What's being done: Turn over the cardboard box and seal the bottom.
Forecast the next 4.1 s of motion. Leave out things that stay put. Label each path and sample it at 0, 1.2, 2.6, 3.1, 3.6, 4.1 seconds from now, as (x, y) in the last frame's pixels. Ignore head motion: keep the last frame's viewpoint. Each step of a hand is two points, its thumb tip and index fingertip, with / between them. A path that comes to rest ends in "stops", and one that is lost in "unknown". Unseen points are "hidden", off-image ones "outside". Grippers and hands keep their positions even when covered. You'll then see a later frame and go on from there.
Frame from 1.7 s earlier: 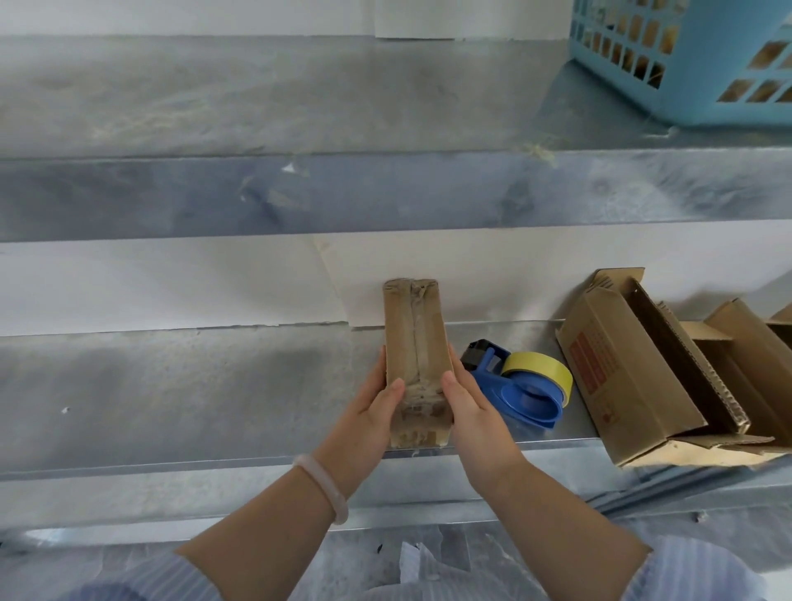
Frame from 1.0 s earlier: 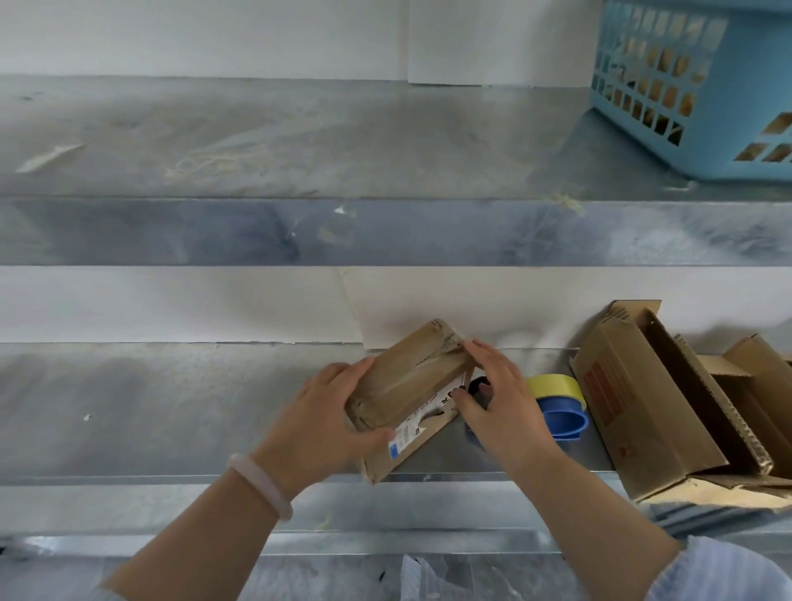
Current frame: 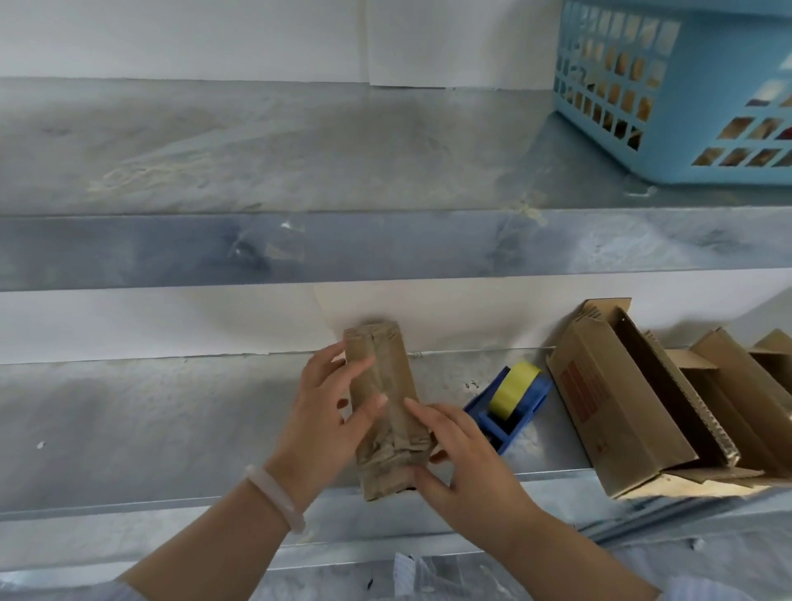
blue tape dispenser with yellow roll: (509, 404) (533, 422) (641, 410) (657, 441) (701, 533) (651, 523)
left hand: (388, 398)/(377, 356) (521, 448)/(525, 409) (528, 434)/(545, 424) (487, 438)/(501, 428) (436, 418)/(453, 422) (419, 411)/(430, 389)
right hand: (405, 465)/(403, 398) (523, 443)/(514, 417) (610, 385)/(549, 377) (583, 413)/(563, 352) (603, 502)/(526, 399) (565, 499)/(515, 404)

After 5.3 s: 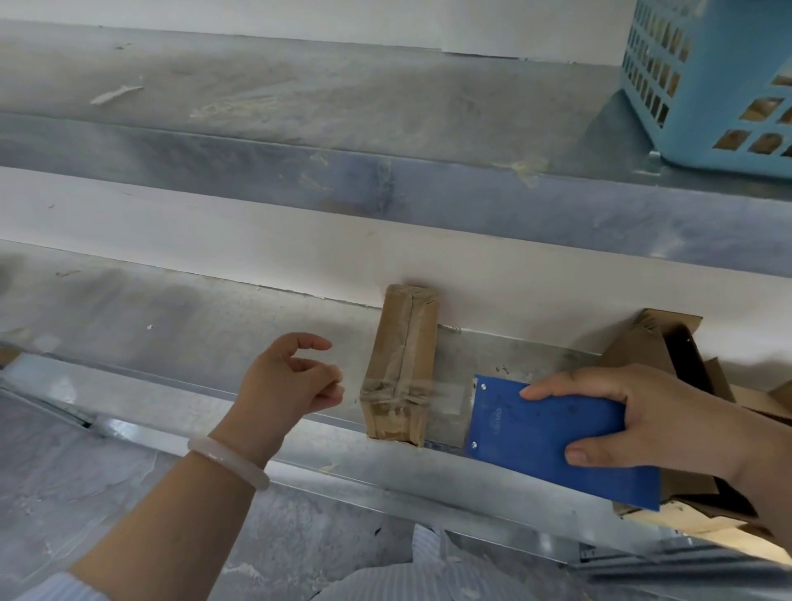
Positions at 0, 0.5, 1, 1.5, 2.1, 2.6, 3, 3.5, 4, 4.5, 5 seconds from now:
small taped cardboard box with white label: (402, 361) (402, 361) (417, 358) (411, 350) (411, 345) (409, 347) (405, 356) (410, 354) (406, 358) (400, 354) (399, 354)
blue tape dispenser with yellow roll: (557, 436) (508, 434) (500, 436) (502, 445) (509, 416) (542, 384) (527, 396) (515, 394) stops
left hand: (336, 370)/(331, 349) (359, 378)/(356, 360) (402, 351)/(400, 307) (429, 373)/(446, 334) (429, 371)/(444, 331) (418, 357)/(435, 327) (388, 340)/(416, 319) (396, 356)/(387, 308) (388, 352)/(393, 315) (394, 403)/(400, 381) (379, 398)/(398, 373)
right hand: (568, 464)/(526, 391) (504, 450)/(480, 396) (497, 452)/(474, 393) (482, 446)/(464, 385) (499, 418)/(488, 370) (542, 429)/(513, 373) (491, 447)/(497, 396) (441, 361)/(443, 342) (440, 365)/(423, 353) (413, 399)/(414, 380) (420, 403)/(414, 377)

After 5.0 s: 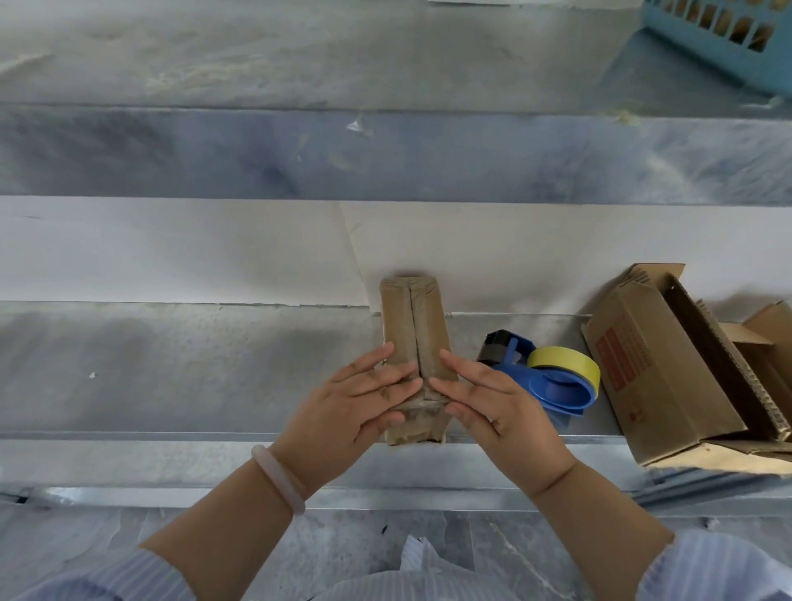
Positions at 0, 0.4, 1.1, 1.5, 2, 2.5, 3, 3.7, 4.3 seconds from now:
small taped cardboard box with white label: (415, 353) (420, 351) (413, 346) (399, 387) (390, 371) (392, 366) (396, 373) (394, 373) (322, 382)
left hand: (403, 406)/(415, 374) (426, 375)/(393, 331) (402, 359)/(409, 340) (369, 340)/(351, 292) (369, 371)/(385, 343) (363, 346)/(350, 305) (353, 331)/(339, 291) (315, 332)/(329, 313) (291, 439)/(228, 383)
right hand: (447, 401)/(433, 374) (427, 381)/(441, 336) (450, 359)/(427, 344) (448, 350)/(427, 349) (419, 379)/(409, 349) (427, 351)/(430, 311) (434, 338)/(452, 304) (460, 327)/(454, 308) (402, 324)/(397, 295)

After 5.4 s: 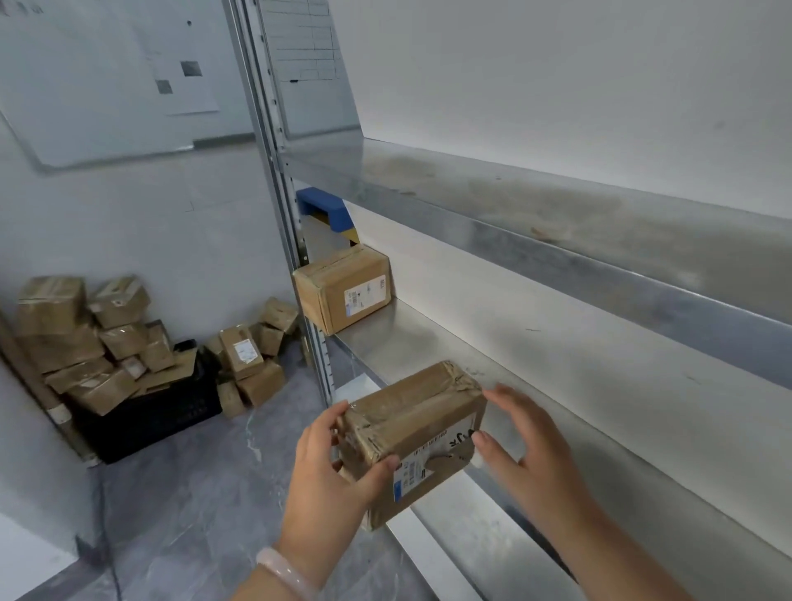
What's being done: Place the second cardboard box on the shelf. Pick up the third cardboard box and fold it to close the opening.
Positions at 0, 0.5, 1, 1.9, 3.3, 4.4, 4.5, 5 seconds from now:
small taped cardboard box with white label: (412, 439) (370, 312) (361, 296) (350, 283) hidden hidden hidden hidden
left hand: (398, 468)/(351, 406) (362, 328)/(329, 299) (349, 330)/(333, 293) (316, 286)/(327, 284) unknown
right hand: (475, 437)/(479, 392) (400, 323)/(411, 295) (344, 323)/(376, 303) (332, 317)/(362, 292) unknown

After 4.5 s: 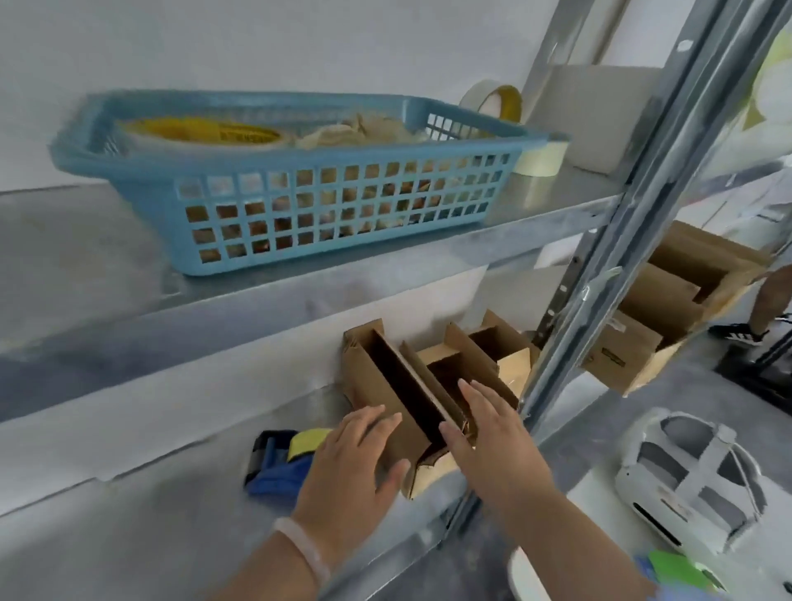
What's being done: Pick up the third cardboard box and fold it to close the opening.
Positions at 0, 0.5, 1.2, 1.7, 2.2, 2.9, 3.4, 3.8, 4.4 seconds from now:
cardboard box with red print: (398, 399) (401, 402) (390, 402) (149, 541) (101, 585) (90, 587) (104, 571) (120, 569) (114, 574)
left hand: (405, 457)/(398, 409) (408, 446)/(391, 399) (296, 425)/(241, 376) outside outside outside outside outside outside
right hand: (440, 418)/(460, 372) (434, 398)/(432, 401) (455, 340)/(439, 350) (199, 449)/(175, 462) (150, 533)/(163, 497) (127, 538)/(152, 564) (140, 536)/(111, 506) (198, 493)/(217, 466) (178, 549)/(177, 521)

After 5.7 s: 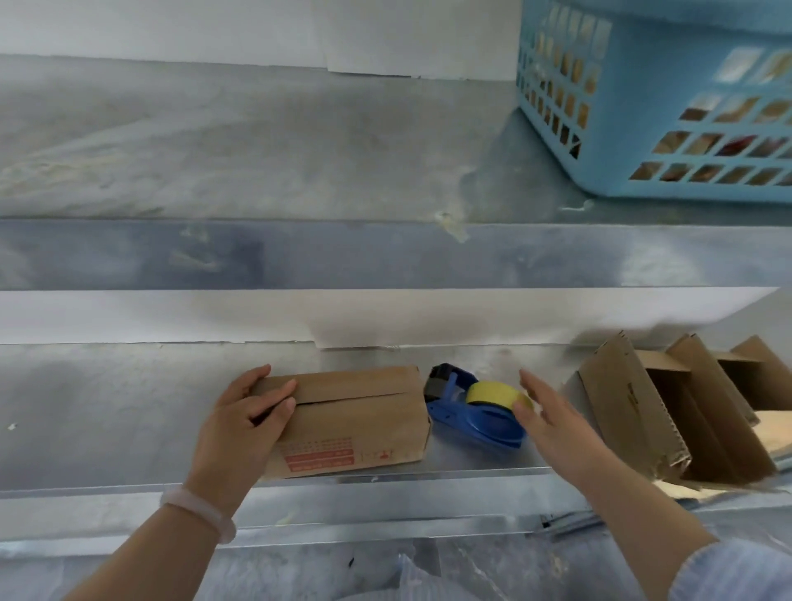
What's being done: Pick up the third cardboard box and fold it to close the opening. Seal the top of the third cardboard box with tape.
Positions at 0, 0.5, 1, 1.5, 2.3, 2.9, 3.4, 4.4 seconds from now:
blue tape dispenser with yellow roll: (479, 406) (496, 414) (581, 416) (595, 421) (629, 429) (640, 422) (612, 413) (583, 411)
cardboard box with red print: (349, 420) (370, 414) (400, 431) stops
left hand: (290, 400)/(298, 384) (308, 397)/(316, 381) (467, 414)/(450, 358) (587, 441)/(502, 354) (606, 446)/(526, 368) (587, 411)/(552, 364) (529, 391)/(547, 375) (369, 374)/(344, 341)
right hand: (512, 402)/(517, 369) (505, 418)/(503, 387) (585, 422)/(576, 376) (620, 441)/(607, 375) (620, 463)/(589, 354) (599, 459)/(587, 359) (614, 391)/(597, 364) (587, 390)/(560, 351)

